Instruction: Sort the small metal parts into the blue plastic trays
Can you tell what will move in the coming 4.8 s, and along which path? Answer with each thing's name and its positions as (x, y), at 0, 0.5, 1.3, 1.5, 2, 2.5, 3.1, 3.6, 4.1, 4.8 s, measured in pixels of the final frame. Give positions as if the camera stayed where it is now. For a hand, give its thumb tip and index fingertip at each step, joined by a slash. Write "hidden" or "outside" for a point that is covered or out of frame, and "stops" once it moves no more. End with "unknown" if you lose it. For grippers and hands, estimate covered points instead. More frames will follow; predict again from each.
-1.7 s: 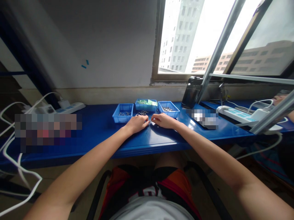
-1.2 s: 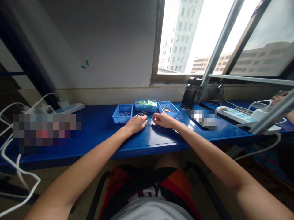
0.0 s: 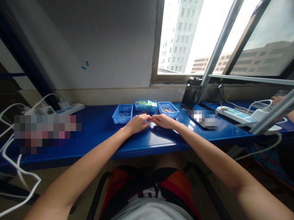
left hand: (150, 123)/(151, 122) (147, 123)/(147, 122) (147, 122)/(147, 122) (147, 122)/(147, 121) (148, 119)/(146, 121) (147, 119)/(145, 121) (150, 121)/(151, 119) (149, 120)/(149, 120) (148, 122)/(147, 122) (146, 118)/(145, 120)

